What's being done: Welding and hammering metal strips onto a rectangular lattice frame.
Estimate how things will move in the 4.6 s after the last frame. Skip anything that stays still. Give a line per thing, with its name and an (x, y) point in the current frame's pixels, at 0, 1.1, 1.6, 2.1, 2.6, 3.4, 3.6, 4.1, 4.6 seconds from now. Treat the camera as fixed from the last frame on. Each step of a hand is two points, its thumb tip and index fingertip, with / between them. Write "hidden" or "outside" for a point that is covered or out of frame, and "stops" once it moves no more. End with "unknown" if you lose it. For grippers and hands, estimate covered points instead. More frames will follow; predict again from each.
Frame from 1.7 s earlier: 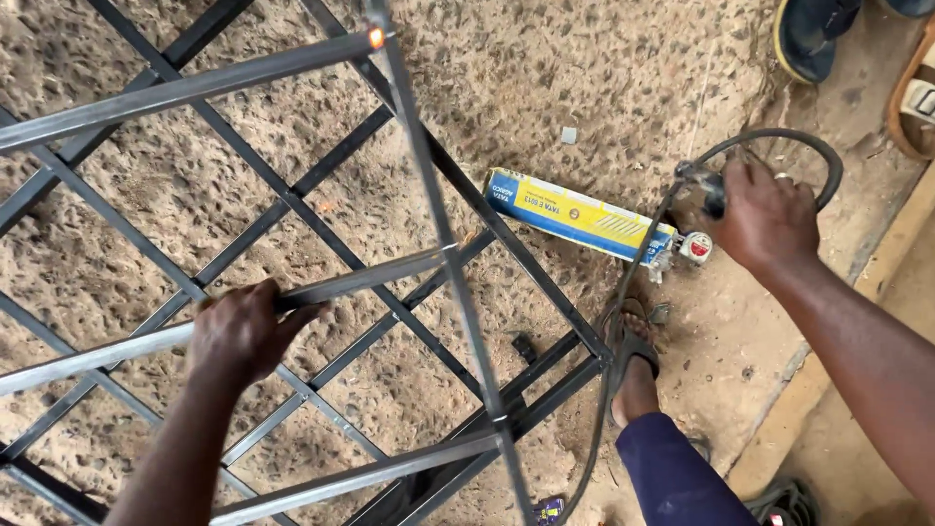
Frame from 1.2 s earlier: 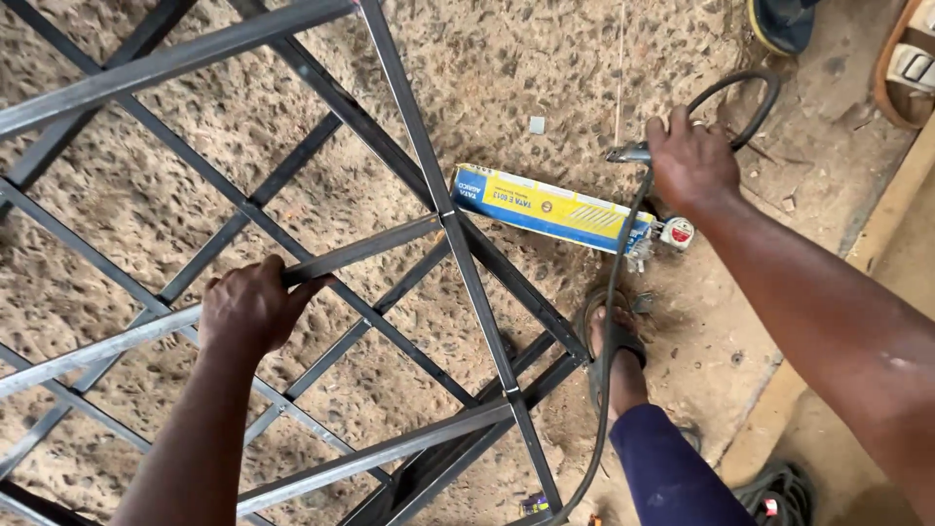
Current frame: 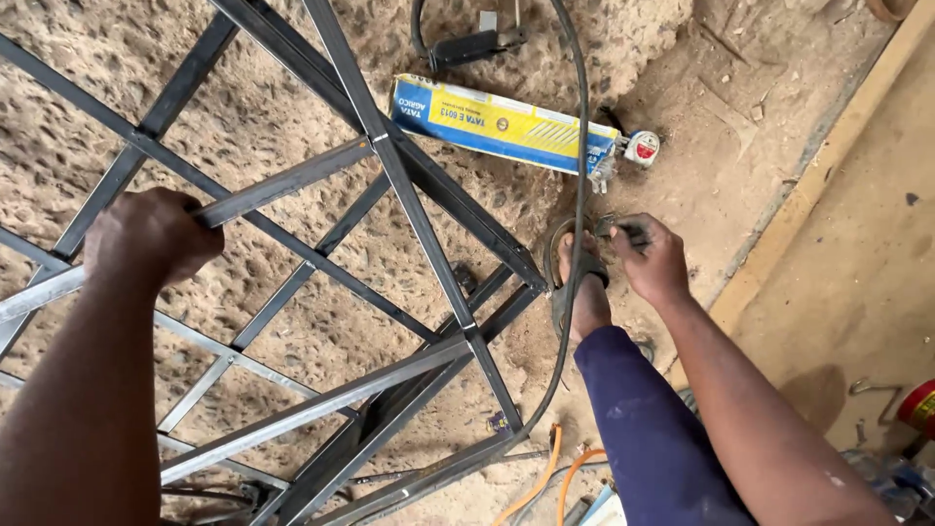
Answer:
rectangular steel frame with crossbars: (205, 218) (231, 215) (227, 209) (121, 226) (121, 226) (135, 244) (134, 247) (134, 241) (124, 226)
left hand: (207, 238)/(202, 238) (217, 238)/(214, 243) (214, 221)/(203, 228) (188, 246)/(89, 205) (136, 174)/(141, 191) (73, 78)/(101, 125) (74, 81)/(108, 120) (70, 80)/(102, 121) (58, 58)/(98, 116)
right hand: (610, 235)/(614, 230) (464, 354)/(471, 319) (561, 288)/(563, 295) (519, 259)/(514, 240) (494, 176)/(485, 192) outside outside outside unknown

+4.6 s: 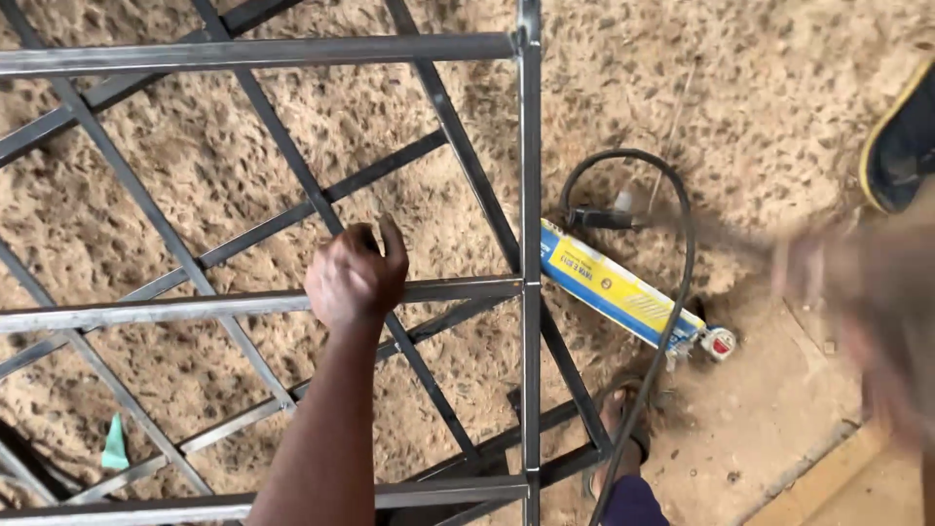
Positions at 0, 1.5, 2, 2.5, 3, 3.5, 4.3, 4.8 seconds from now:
welding electrode holder with rod: (605, 219) (605, 219) (605, 219) (605, 219) (605, 219) (605, 219) (812, 437) outside
metal-handled hammer: hidden (668, 401) (685, 395) (703, 380) (760, 388) (734, 389) stops
rectangular steel frame with crossbars: (314, 300) (342, 266) (334, 266) (329, 267) (329, 276) (328, 287) (331, 287) (361, 281)
left hand: (391, 220)/(382, 255) (400, 196)/(399, 226) (392, 191)/(393, 220) (393, 194)/(388, 220) (395, 194)/(393, 229) (395, 206)/(394, 235) (401, 207)/(393, 231) (430, 211)/(426, 235)

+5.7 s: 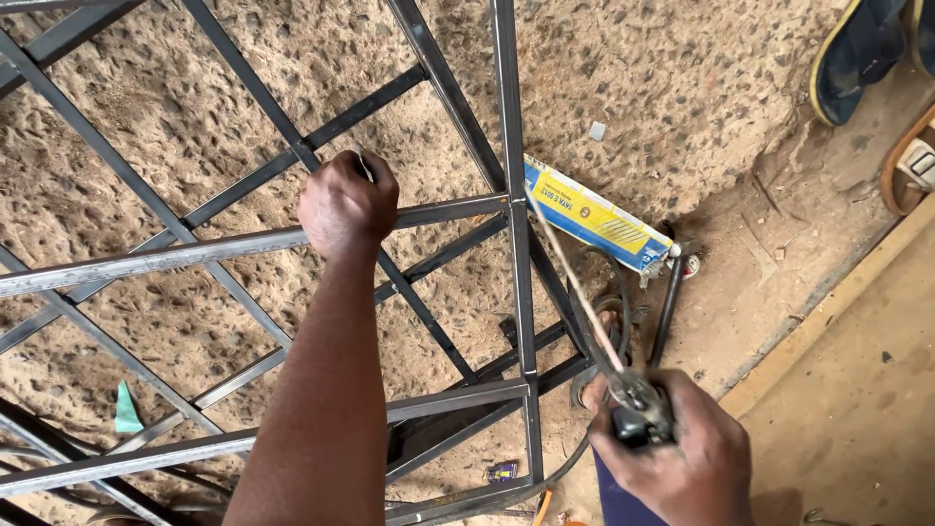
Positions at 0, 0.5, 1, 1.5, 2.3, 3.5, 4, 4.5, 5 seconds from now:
welding electrode holder with rod: (638, 409) (645, 402) (643, 406) (638, 405) (613, 422) (572, 432) (581, 442) (582, 430) (573, 421)
left hand: (363, 150)/(367, 172) (364, 151)/(366, 170) (362, 151)/(363, 169) (359, 154)/(359, 174) (371, 153)/(369, 171) (372, 157)/(366, 182) (380, 165)/(373, 189) (370, 154)/(369, 172) (365, 155)/(359, 179)
right hand: (601, 418)/(633, 389) (601, 407)/(627, 379) (597, 405)/(625, 378) (591, 401)/(622, 378) (579, 429)/(605, 395) (541, 431)/(574, 411) (546, 436)/(578, 415) (550, 430)/(575, 402) (541, 419)/(572, 400)

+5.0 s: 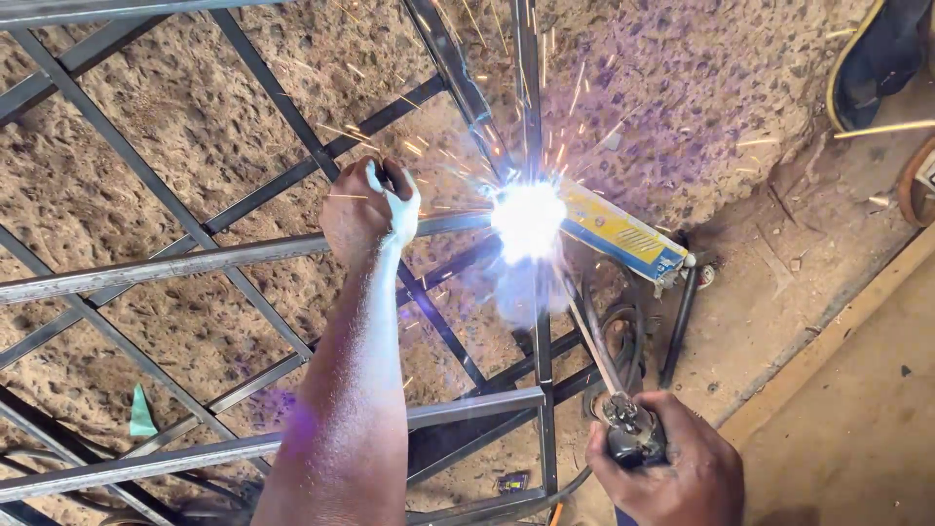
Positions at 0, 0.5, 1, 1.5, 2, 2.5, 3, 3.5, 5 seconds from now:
welding electrode holder with rod: (633, 431) (641, 428) (630, 428) (632, 427) (731, 478) (736, 427) (763, 439) (785, 381) (711, 128)
metal-handled hammer: (682, 319) (682, 319) (682, 319) (682, 319) (682, 319) (682, 319) (682, 319) (682, 319) (740, 277)
rectangular steel frame with crossbars: (321, 243) (319, 242) (324, 232) (327, 237) (304, 225) (304, 187) (269, 77) (239, 52) (230, 36)
left hand: (390, 161)/(385, 186) (386, 161)/(385, 185) (390, 151)/(387, 172) (395, 157)/(394, 179) (371, 136)/(367, 157) (398, 328)/(378, 350) (372, 279)/(369, 323) (367, 245)/(352, 264) (363, 241)/(351, 262)
right hand: (596, 428)/(630, 408) (600, 428)/(625, 401) (595, 427)/(628, 403) (601, 437)/(635, 403) (663, 456)/(704, 457) (689, 428)/(723, 434) (709, 439)/(746, 446) (758, 381)/(790, 382) (714, 271)/(728, 268)

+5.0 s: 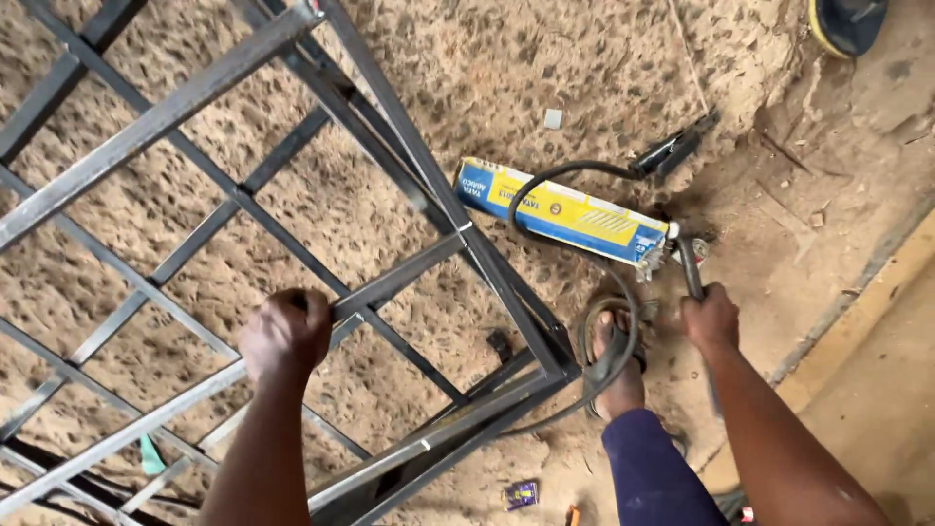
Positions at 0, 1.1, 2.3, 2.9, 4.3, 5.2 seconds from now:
metal-handled hammer: (701, 314) (621, 373) (617, 487) (616, 316) (624, 408) (641, 382)
rectangular steel frame with crossbars: (168, 114) (172, 138) (177, 125) (198, 132) (204, 131) (193, 130)
left hand: (311, 298)/(305, 316) (343, 289)/(321, 300) (339, 279)/(323, 308) (350, 294)/(322, 305) (337, 294)/(336, 319) (345, 283)/(330, 296)
right hand: (684, 303)/(699, 298) (561, 393)/(560, 356) (561, 504)/(557, 460) (566, 374)/(554, 356) (599, 386)/(591, 398) (572, 397)/(570, 356)

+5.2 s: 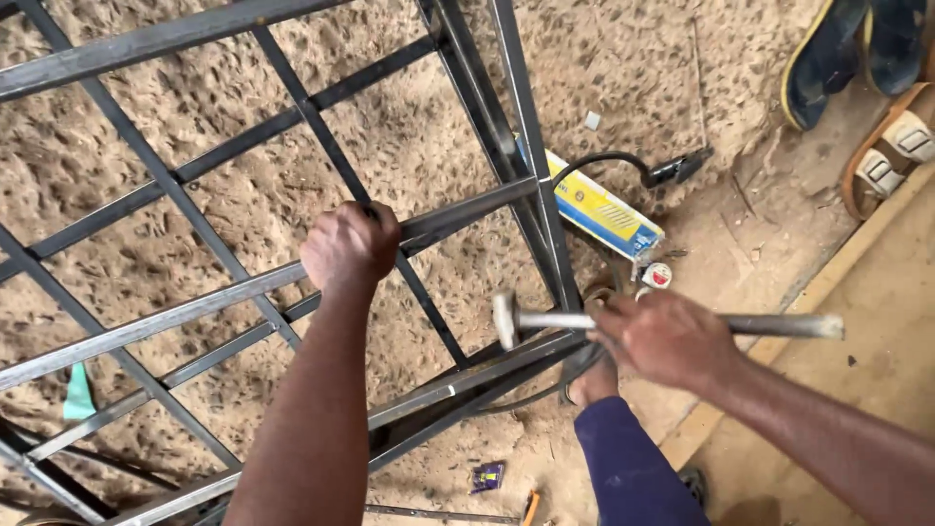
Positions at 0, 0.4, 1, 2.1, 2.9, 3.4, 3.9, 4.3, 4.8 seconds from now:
welding electrode holder with rod: (676, 168) (676, 168) (676, 168) (676, 168) (746, 115) outside (786, 244) (725, 245) (694, 244)
metal-handled hammer: (657, 323) (645, 354) (615, 293) (679, 351) (632, 361) stops
rectangular steel frame with crossbars: (241, 18) (228, 21) (236, 20) (244, 22) (271, 7) (249, 43) (257, 35) (251, 40) (248, 39)
left hand: (382, 207)/(356, 224) (381, 209)/(349, 222) (382, 211)/(361, 232) (385, 209)/(356, 231) (368, 219)/(335, 233) (376, 223)/(351, 237) (380, 219)/(356, 232) stops
right hand: (604, 327)/(599, 293) (598, 376)/(586, 338) (614, 281)/(597, 285) (672, 319)/(667, 345) (697, 144)/(688, 152) (858, 283)/(841, 256) (684, 351)/(725, 291) (659, 347)/(699, 283) (648, 347)/(683, 289)

